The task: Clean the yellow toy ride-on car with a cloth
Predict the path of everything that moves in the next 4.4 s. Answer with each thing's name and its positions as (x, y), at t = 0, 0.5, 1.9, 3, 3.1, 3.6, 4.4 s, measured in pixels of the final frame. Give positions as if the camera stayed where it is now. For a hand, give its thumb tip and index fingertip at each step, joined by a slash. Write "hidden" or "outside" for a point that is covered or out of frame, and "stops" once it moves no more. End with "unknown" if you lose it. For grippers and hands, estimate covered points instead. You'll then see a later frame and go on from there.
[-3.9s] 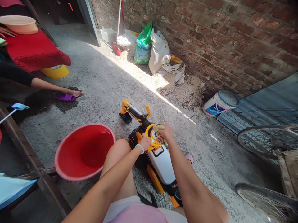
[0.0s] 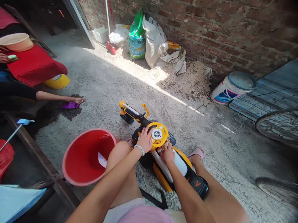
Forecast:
tan patterned cloth: (163, 148) (167, 170) (172, 159) (173, 160) (177, 165) (170, 173) (168, 168)
right hand: (160, 152)/(164, 144) (159, 173)/(153, 167) (173, 166)/(170, 156) (173, 151)/(177, 153) (176, 157)/(181, 159) (167, 177)/(169, 171) (168, 173)/(167, 166)

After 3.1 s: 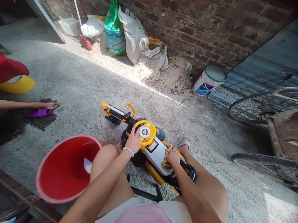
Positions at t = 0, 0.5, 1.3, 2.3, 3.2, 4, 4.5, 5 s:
tan patterned cloth: (168, 158) (162, 167) (160, 163) (169, 171) (182, 169) (184, 175) (182, 171) (189, 163)
left hand: (139, 138)/(140, 127) (139, 137)/(139, 127) (139, 137)/(139, 127) (139, 137)/(139, 127) (140, 137)/(139, 126) (140, 136)/(139, 126) (139, 134)/(138, 124) (134, 131)/(128, 122)
right hand: (167, 151)/(171, 152) (160, 171)/(162, 165) (160, 167)/(159, 161) (175, 175)/(173, 163) (183, 163)/(184, 161) (197, 168)/(195, 165) (193, 161)/(190, 160) unknown

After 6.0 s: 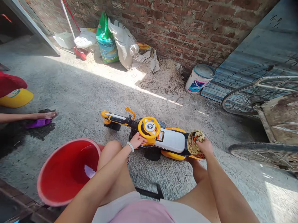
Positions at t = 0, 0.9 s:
left hand: (145, 139)/(143, 137) (124, 130)/(126, 125)

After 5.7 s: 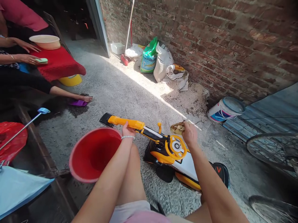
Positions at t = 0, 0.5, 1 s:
tan patterned cloth: (178, 128) (144, 141) (141, 138)
right hand: (184, 130)/(183, 125) (147, 143)/(148, 135) (143, 143)/(141, 131)

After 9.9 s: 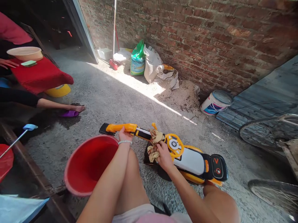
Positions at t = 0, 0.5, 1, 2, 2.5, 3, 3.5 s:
tan patterned cloth: (155, 145) (172, 145) (172, 148) (170, 136) (159, 141) (181, 154) (170, 136)
left hand: (124, 127)/(126, 124) (128, 128)/(129, 128) (136, 130)/(126, 126) (153, 140)/(154, 134) (152, 141)/(154, 134) (156, 142)/(156, 132) (163, 152)/(166, 144)
right hand: (159, 153)/(154, 142) (175, 149)/(177, 137) (174, 156)/(171, 151) (172, 138)/(168, 135) (162, 141)/(160, 142) (183, 156)/(181, 154) (172, 138)/(172, 133)

